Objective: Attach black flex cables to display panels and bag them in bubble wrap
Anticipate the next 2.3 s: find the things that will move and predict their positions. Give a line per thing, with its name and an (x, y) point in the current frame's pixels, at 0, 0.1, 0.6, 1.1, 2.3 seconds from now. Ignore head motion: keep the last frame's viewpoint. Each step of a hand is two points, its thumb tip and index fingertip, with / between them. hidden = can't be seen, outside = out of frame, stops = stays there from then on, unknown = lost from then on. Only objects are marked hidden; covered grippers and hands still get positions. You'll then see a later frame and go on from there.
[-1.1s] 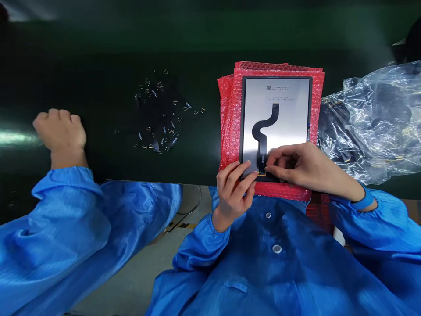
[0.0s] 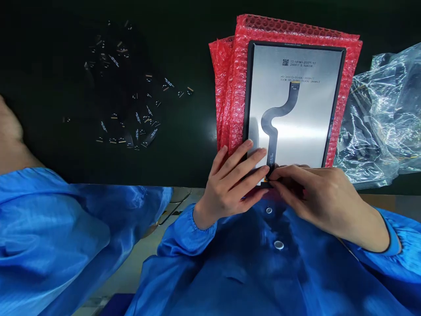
left hand: (267, 189)/(272, 173) (266, 190)/(270, 176) (263, 191)/(265, 179) (265, 191)/(268, 189) (266, 182)/(266, 181)
right hand: (277, 183)/(271, 181) (275, 181)/(270, 183) (270, 183)/(268, 185) (286, 185)/(269, 177) (289, 178)/(270, 173)

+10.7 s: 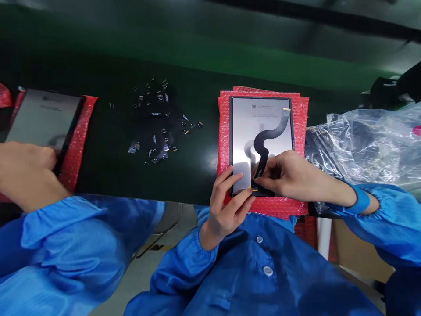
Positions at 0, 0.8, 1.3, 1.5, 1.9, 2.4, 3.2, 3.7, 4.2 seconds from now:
black S-shaped flex cable: (260, 142) (256, 144) (250, 146) (242, 150) (240, 145) (244, 145) (248, 144) stops

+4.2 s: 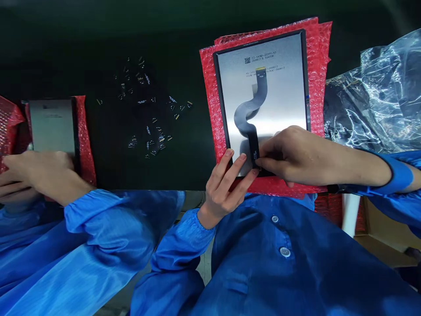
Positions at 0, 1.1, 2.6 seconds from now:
left hand: (245, 178)/(255, 172) (251, 181)/(253, 170) (261, 177)/(259, 172)

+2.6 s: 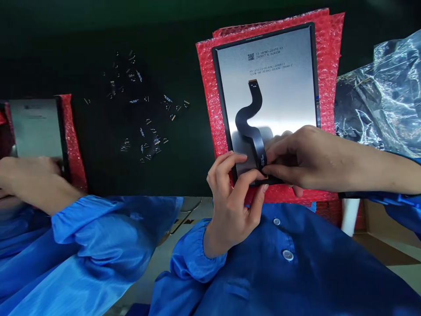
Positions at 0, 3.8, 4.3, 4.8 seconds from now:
black S-shaped flex cable: (242, 123) hidden hidden (254, 120)
left hand: (263, 185)/(261, 178) (259, 183)/(262, 169) (249, 187)/(248, 162) (235, 179)/(232, 157)

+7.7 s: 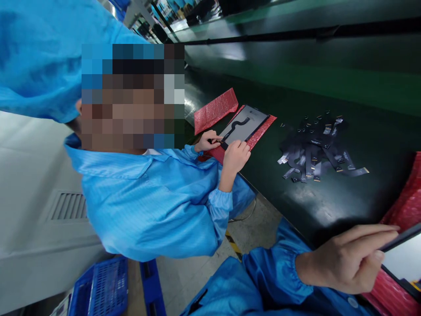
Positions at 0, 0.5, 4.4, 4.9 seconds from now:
silver-backed display panel: (407, 258) (407, 258) outside outside
red bubble wrap bag: (399, 283) (399, 283) outside (411, 262)
left hand: (378, 257)/(398, 224) (368, 252)/(384, 226) unknown

